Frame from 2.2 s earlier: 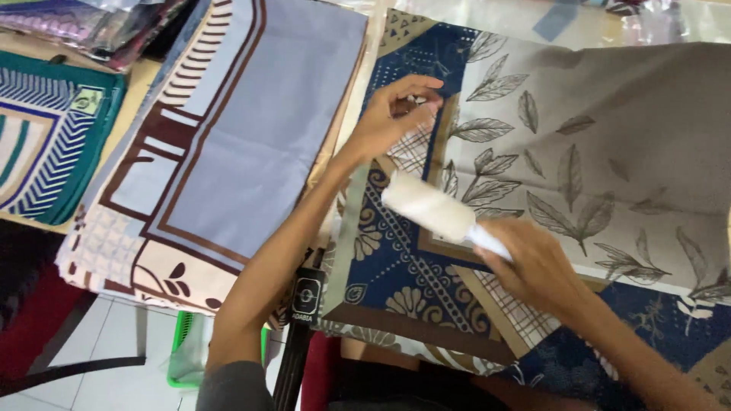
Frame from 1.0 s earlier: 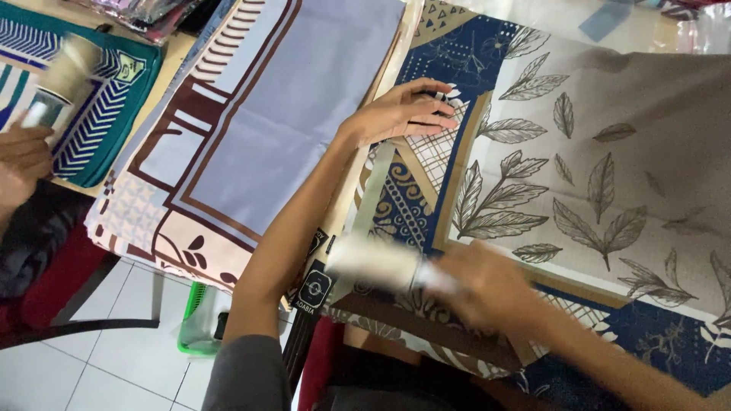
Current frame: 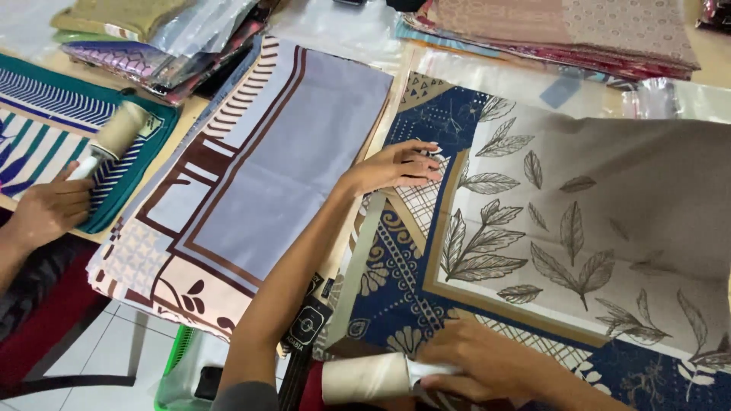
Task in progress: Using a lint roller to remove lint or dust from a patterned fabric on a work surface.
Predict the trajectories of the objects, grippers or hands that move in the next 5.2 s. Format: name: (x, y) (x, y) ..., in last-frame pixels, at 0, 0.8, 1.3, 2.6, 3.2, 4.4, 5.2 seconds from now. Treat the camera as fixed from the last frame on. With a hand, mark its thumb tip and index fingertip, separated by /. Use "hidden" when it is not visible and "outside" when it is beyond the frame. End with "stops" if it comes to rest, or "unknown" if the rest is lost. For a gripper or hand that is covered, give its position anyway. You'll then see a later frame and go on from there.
lint roller with white handle: (385, 376) (434, 235) (409, 290) (420, 251) (407, 271) (414, 258) (387, 343)
left hand: (428, 167)/(442, 150) (435, 180)/(446, 161) (434, 185)/(445, 162) (433, 190)/(445, 168) stops
right hand: (421, 383)/(417, 371) (461, 261)/(458, 244) (442, 307)/(429, 291) (452, 275)/(445, 262) (446, 289)/(436, 275) (452, 281)/(442, 266) (414, 358)/(419, 347)

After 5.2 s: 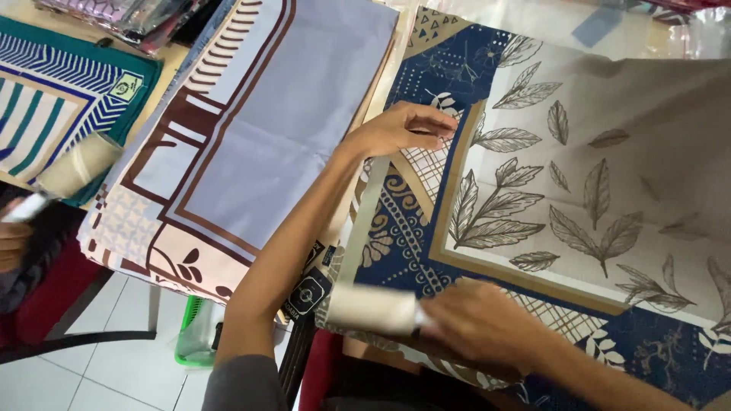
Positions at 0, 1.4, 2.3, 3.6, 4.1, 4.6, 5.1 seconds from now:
lint roller with white handle: (393, 312) outside outside (649, 277) (602, 293) outside outside
left hand: (442, 147)/(458, 126) (430, 309)/(436, 250) (428, 312)/(433, 248) (509, 276)/(528, 198) (512, 273)/(537, 194) (513, 286)/(548, 208) (505, 322)/(552, 251)
right hand: (421, 327)/(426, 315) outside outside (630, 313)/(647, 311) (589, 344)/(610, 336) (720, 391)/outside outside

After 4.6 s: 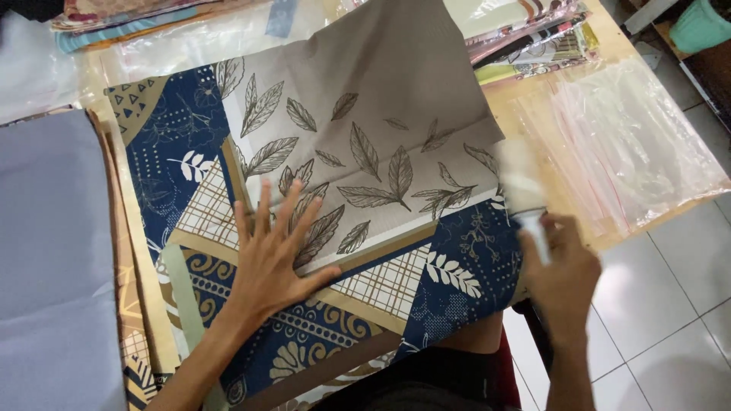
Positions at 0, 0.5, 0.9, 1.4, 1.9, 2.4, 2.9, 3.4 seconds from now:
lint roller with white handle: (525, 200) (531, 222) (446, 280) (450, 315) (584, 271) (593, 272) (451, 260) (389, 217)
left hand: (342, 275)/(320, 198) (357, 307)/(349, 227) (359, 306)/(351, 228) (358, 307)/(352, 228) (357, 309)/(351, 229) (362, 315)/(355, 231) (379, 345)/(369, 248) (379, 346)/(371, 251)
right hand: (519, 233)/(538, 222) (530, 255)/(546, 249) (460, 319)/(470, 308) (464, 358)/(471, 341) (576, 306)/(598, 303) (580, 311)/(596, 308) (470, 297)/(478, 281) (414, 254)/(420, 236)

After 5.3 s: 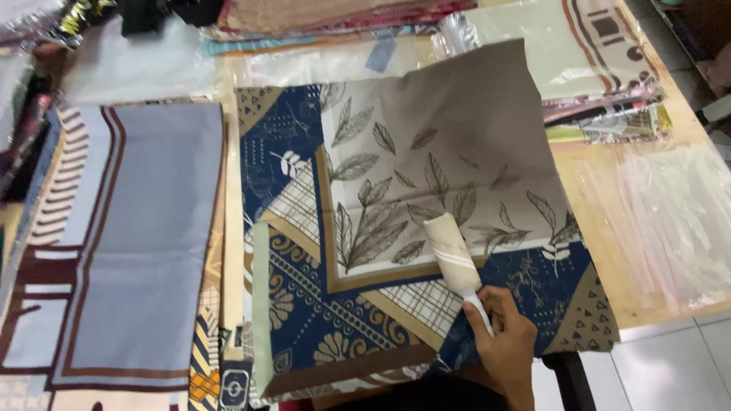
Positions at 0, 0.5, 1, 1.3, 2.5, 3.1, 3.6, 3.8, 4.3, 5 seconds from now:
lint roller with white handle: (460, 272) (466, 265) (470, 279) (465, 293) (454, 249) (564, 220) (342, 230) (310, 235) (312, 243) (314, 302)
right hand: (467, 305)/(476, 303) (470, 297)/(482, 294) (477, 319)/(489, 313) (478, 334)/(486, 324) (463, 288)/(475, 274) (558, 250)/(574, 244) (375, 250)/(373, 239) (340, 256)/(345, 245) (344, 265)/(340, 252) (346, 318)/(345, 304)

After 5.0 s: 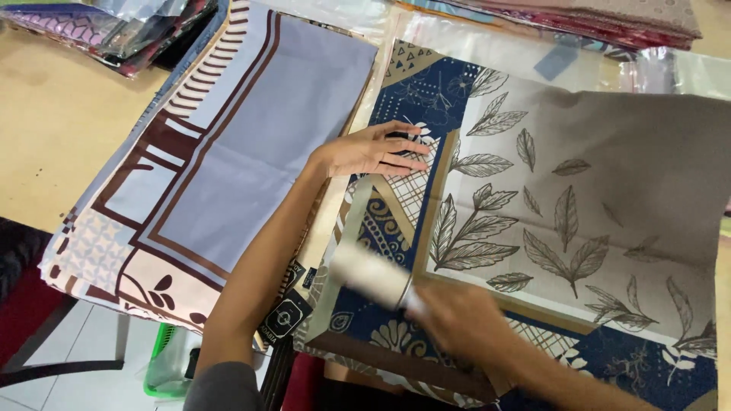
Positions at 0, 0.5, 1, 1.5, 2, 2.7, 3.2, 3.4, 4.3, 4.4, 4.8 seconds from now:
lint roller with white handle: (386, 282) (401, 261) (418, 232) (413, 254) (399, 389) (403, 374) (469, 270) (449, 316) (621, 337) (554, 283) (628, 291)
left hand: (405, 145)/(422, 133) (406, 145)/(424, 134) (409, 147)/(425, 134) (438, 160)/(456, 143) (437, 168)/(454, 146) (439, 171)/(455, 147) (425, 184)/(430, 165) (410, 267)/(413, 231) (466, 289)/(463, 227) (481, 264)/(486, 204) (469, 247)/(478, 188)
right hand: (414, 314)/(415, 299) (426, 291)/(433, 286) (438, 274)/(438, 259) (450, 281)/(448, 273) (434, 401)/(443, 378) (439, 389)/(448, 369) (479, 331)/(494, 323) (445, 387)/(441, 381) (583, 391)/(579, 370) (536, 348)/(524, 326) (606, 337)/(603, 320)

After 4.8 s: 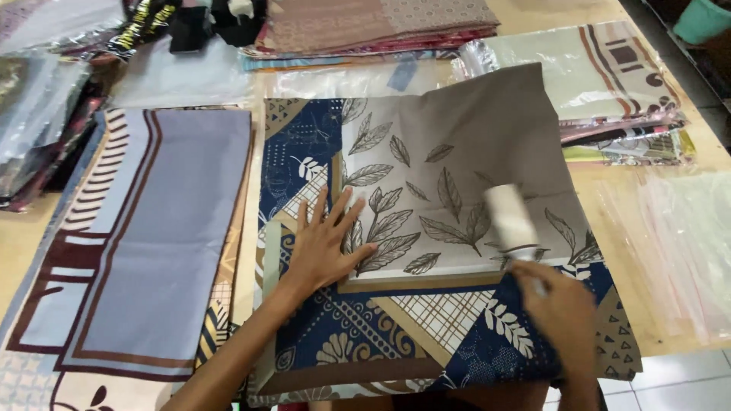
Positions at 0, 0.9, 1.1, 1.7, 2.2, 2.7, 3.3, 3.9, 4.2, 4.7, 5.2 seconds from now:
lint roller with white handle: (516, 234) (515, 230) (437, 243) (457, 237) (566, 229) (583, 240) (609, 239) (486, 132) (468, 89) (456, 89) (456, 108)
navy and taupe leaf-print scarf: (420, 220) (420, 220) (420, 220) (420, 220) (420, 220) (415, 222) (423, 220) (424, 243) (418, 242) (414, 241) (406, 258)
left hand: (376, 248)/(366, 196) (377, 247)/(367, 196) (376, 247)/(366, 196) (376, 248)/(365, 196) (374, 245)/(366, 196) (483, 122)/(473, 94) (485, 137)/(488, 130) (373, 277)/(377, 261) (397, 290)/(367, 268) (386, 274)/(382, 261) (368, 234)/(370, 242)
right hand: (516, 278)/(511, 266) (512, 284)/(506, 266) (454, 286)/(447, 277) (473, 278)/(467, 264) (552, 264)/(543, 255) (558, 277)/(546, 271) (581, 276)/(567, 269) (480, 160)/(472, 152) (467, 119)/(464, 111) (453, 123)/(454, 109) (376, 259)/(386, 241)

